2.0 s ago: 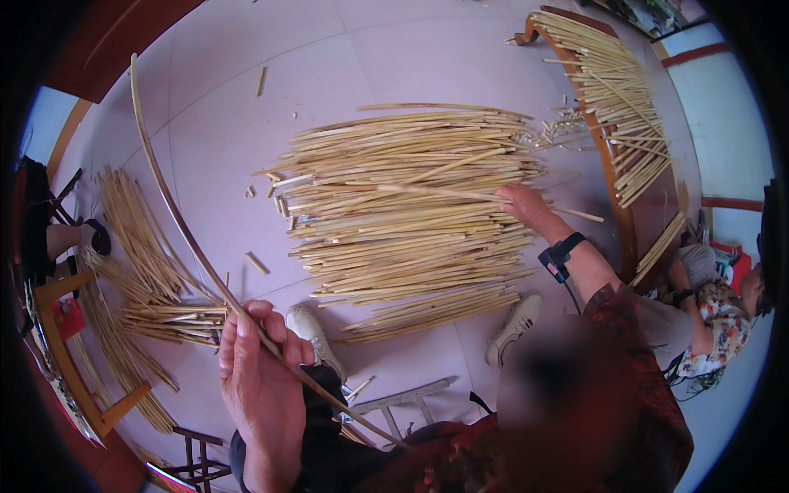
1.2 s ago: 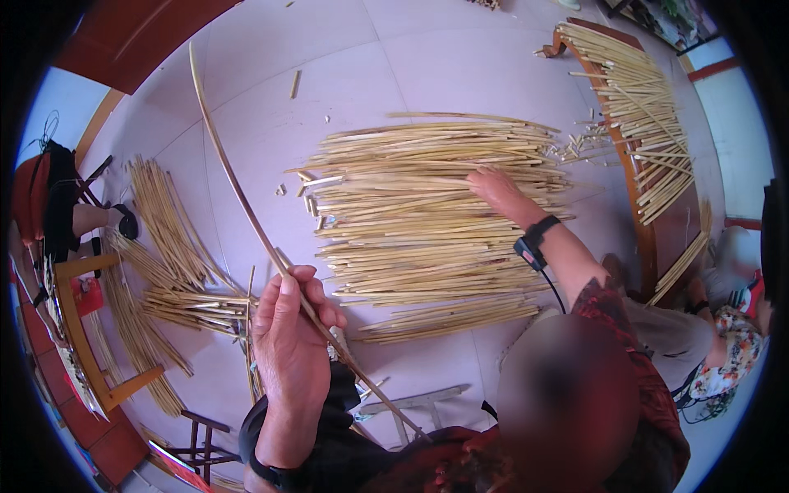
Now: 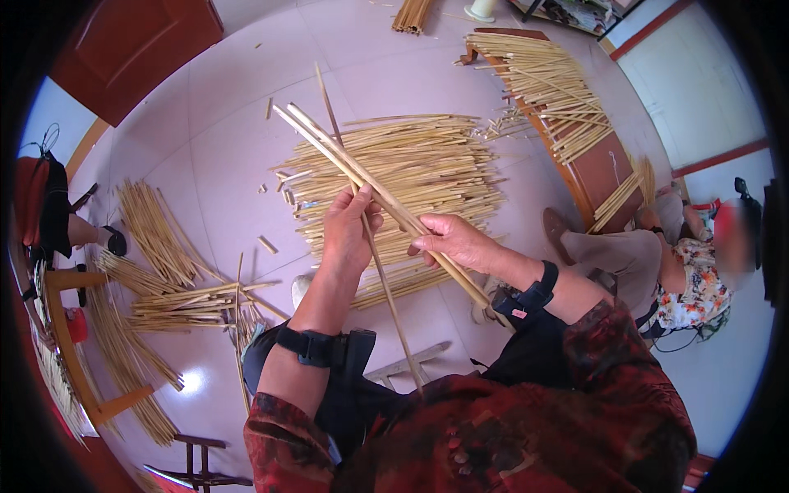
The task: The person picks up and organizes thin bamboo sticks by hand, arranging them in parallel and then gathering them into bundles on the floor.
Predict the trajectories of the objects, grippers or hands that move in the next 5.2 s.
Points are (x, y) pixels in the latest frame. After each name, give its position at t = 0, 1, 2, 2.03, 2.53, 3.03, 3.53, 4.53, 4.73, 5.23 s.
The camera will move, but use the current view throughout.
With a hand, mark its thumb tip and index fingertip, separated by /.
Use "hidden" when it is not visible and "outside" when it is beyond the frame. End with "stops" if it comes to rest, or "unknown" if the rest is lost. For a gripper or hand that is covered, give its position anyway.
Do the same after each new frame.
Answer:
long thin brownish bamboo stick: (366, 228) (389, 224) (354, 207) (355, 206) (342, 218) (336, 234) (283, 239) (301, 219) (293, 213) (300, 216)
pair of pale bamboo sticks: (397, 212) (423, 223) (383, 209) (382, 208) (371, 213) (370, 215) (428, 217) hidden hidden hidden
left hand: (363, 188)/(367, 190) (399, 179)/(407, 185) (356, 177)/(369, 170) (357, 178)/(368, 170) (342, 180)/(349, 179) (342, 193)/(352, 196) (233, 180)/(249, 171) (291, 199)/(299, 190) (282, 191)/(293, 184) (284, 193)/(296, 185)
right hand: (415, 237)/(409, 241) (437, 228)/(423, 244) (440, 255)/(426, 270) (439, 255)/(425, 270) (429, 271)/(437, 270) (432, 255)/(429, 230) (453, 221)/(454, 215) (424, 228)/(420, 221) (423, 232)/(416, 227) (420, 240)/(418, 239)

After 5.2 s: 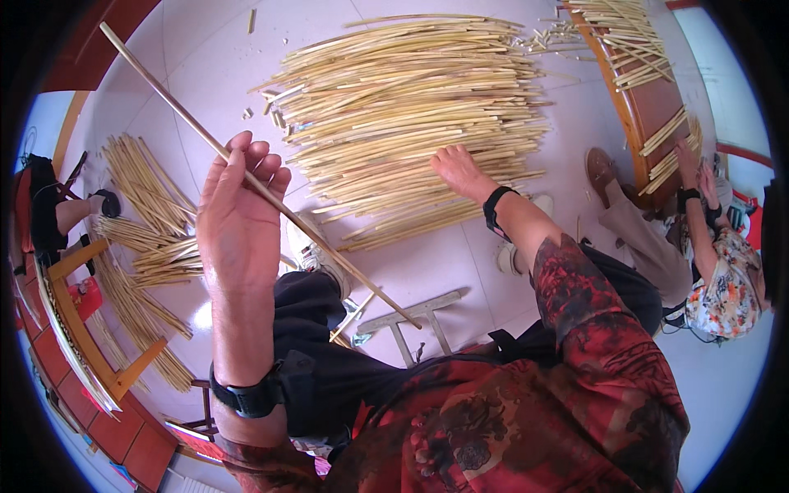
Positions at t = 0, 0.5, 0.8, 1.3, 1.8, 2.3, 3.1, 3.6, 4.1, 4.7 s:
long thin brownish bamboo stick: (256, 184) (255, 172) (253, 174) (247, 175) (247, 165) (311, 164) (326, 197) (242, 330) (235, 349) (320, 316)
left hand: (228, 157)/(246, 137) (237, 149)/(254, 130) (230, 143)/(246, 124) (225, 149)/(238, 132) (235, 150)/(251, 133) (278, 136)/(281, 132) (227, 161)/(248, 164) (141, 364)/(151, 342) (242, 383)/(237, 375) (323, 354)/(315, 352)
right hand: (442, 166)/(440, 164) (450, 166)/(447, 163) (451, 165)/(443, 155) (442, 155)/(441, 146) (433, 91)/(425, 85) (368, 189)/(355, 191) (521, 266)/(512, 246) (516, 271)/(518, 249) (274, 367)/(218, 392) (487, 232)/(451, 219)

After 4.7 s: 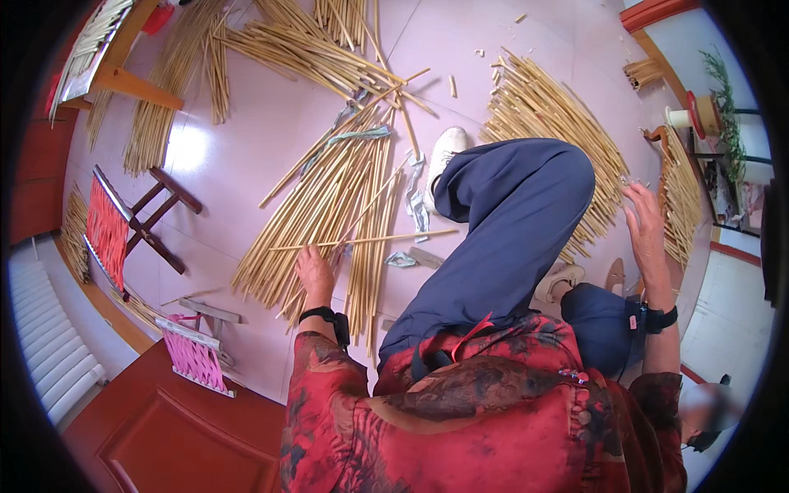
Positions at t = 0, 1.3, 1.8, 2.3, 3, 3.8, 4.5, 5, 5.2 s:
thin yellow bamboo stick: (303, 160) (303, 160) (303, 164) (297, 156) (298, 157) (297, 198) hidden hidden hidden
slender tan bamboo stick: hidden hidden hidden hidden (389, 86) (389, 86) (389, 86) (394, 75) (434, 58)
left hand: (323, 258)/(316, 250) (305, 201)/(303, 198) (298, 169)/(300, 170) (300, 196)/(300, 198) (282, 191)/(278, 179) (293, 216)/(289, 214) (394, 146)/(387, 145) (407, 140)/(403, 139) (424, 115)/(424, 113)
right hand: (630, 212)/(629, 192) (605, 260)/(606, 243) (603, 252)/(601, 238) (596, 249)/(593, 233) (590, 249)/(589, 234) (584, 239)/(582, 226) (572, 252)/(571, 239) (568, 263)/(566, 252) (566, 256)/(566, 245)

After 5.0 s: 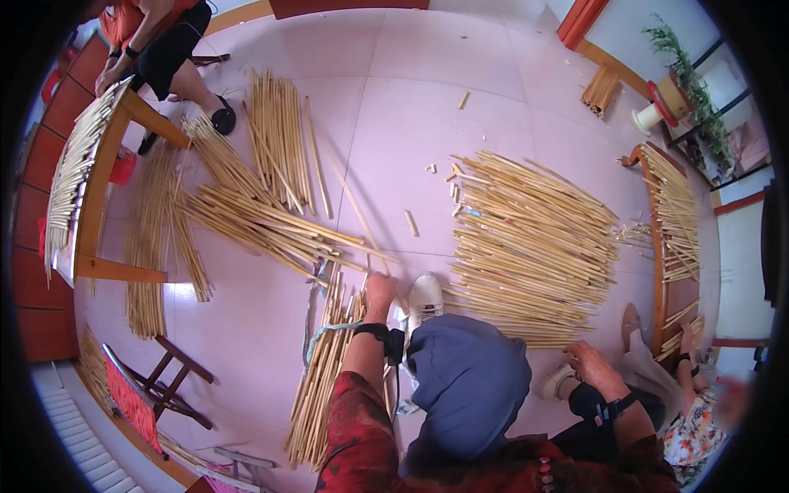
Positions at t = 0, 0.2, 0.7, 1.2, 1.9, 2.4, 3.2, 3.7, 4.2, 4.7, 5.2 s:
slender tan bamboo stick: (360, 216) (392, 191) (412, 190) (321, 281) hidden hidden hidden hidden hidden hidden hidden
long golden bamboo stick: hidden hidden hidden hidden (366, 381) (372, 375) (368, 296) (492, 249) (557, 264) (580, 269) (591, 297)
left hand: (390, 281)/(386, 279) (397, 259)/(397, 256) (388, 280)/(399, 279) (334, 364)/(338, 361) (328, 457)/(327, 453) (355, 403)/(351, 405) (337, 373)/(333, 370) (499, 279)/(525, 263) (557, 269)/(568, 260) (527, 248)/(527, 239) (561, 338)/(554, 330)
right hand: (571, 364)/(567, 353) (567, 359)/(565, 348) (572, 350)/(569, 339) (585, 341)/(581, 330) (583, 336)/(577, 323) (588, 343)/(584, 331) (577, 337)/(574, 325) (600, 329)/(614, 312) (625, 321)/(628, 311) (639, 324)/(644, 315) (625, 307)/(625, 297)

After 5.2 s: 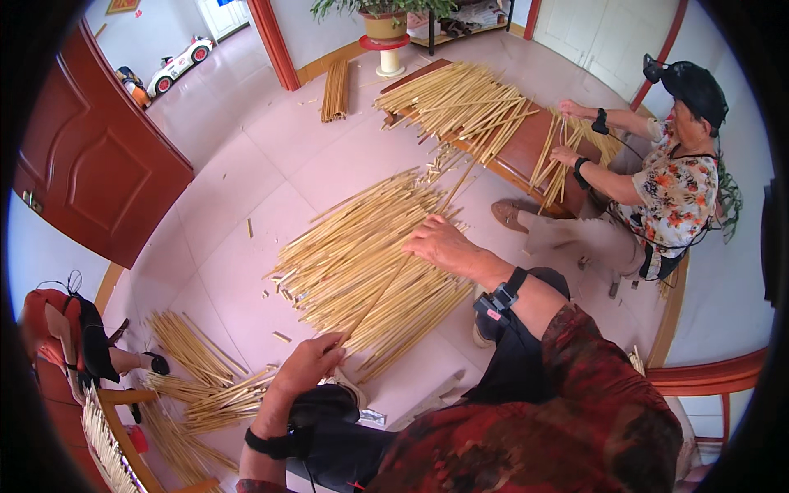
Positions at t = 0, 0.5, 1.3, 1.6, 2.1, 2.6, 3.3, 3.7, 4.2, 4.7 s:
long golden bamboo stick: (397, 274) (382, 266) hidden hidden hidden hidden hidden hidden hidden hidden
small bunch of bamboo sticks: (419, 330) (419, 330) (419, 330) (419, 330) (419, 330) (419, 330) (419, 330) (416, 342) (423, 341) (430, 344)
left hand: (342, 351)/(347, 344) (319, 332)/(317, 326) (319, 339)/(319, 326) (330, 307)/(338, 301) (271, 295)/(281, 288) (262, 278)/(273, 271) (259, 279)/(270, 272) (260, 281)/(271, 272) (266, 279)/(277, 271) (272, 279)/(282, 272)
right hand: (416, 256)/(407, 252) (417, 241)/(409, 236) (425, 256)/(411, 242) (431, 255)/(418, 242) (436, 279)/(422, 270) (425, 324)/(418, 323) (416, 322)/(414, 321) (426, 322)/(425, 319) (424, 323)/(421, 321) (444, 360)/(442, 360)

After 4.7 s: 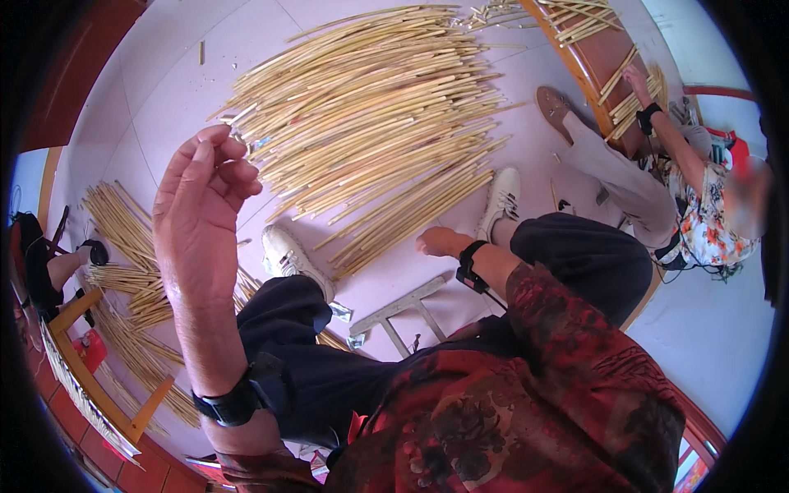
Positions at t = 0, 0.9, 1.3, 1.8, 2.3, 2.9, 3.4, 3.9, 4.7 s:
small bunch of bamboo sticks: (413, 223) (399, 191) (390, 189) hidden hidden hidden hidden hidden hidden
single thin bamboo stick: hidden hidden hidden (395, 217) (395, 217) (395, 217) (411, 218) (398, 190) hidden
left hand: (196, 147)/(220, 126) (201, 139)/(227, 122) (192, 146)/(213, 128) (181, 155)/(200, 136) (178, 155)/(199, 137) unknown
right hand: (426, 248)/(423, 246) (410, 196)/(405, 197) (397, 149)/(392, 146) (399, 158)/(397, 156) (403, 185)/(401, 182) (389, 143)/(383, 139) (410, 213)/(407, 211) (399, 191)/(397, 186) (387, 145)/(384, 141)

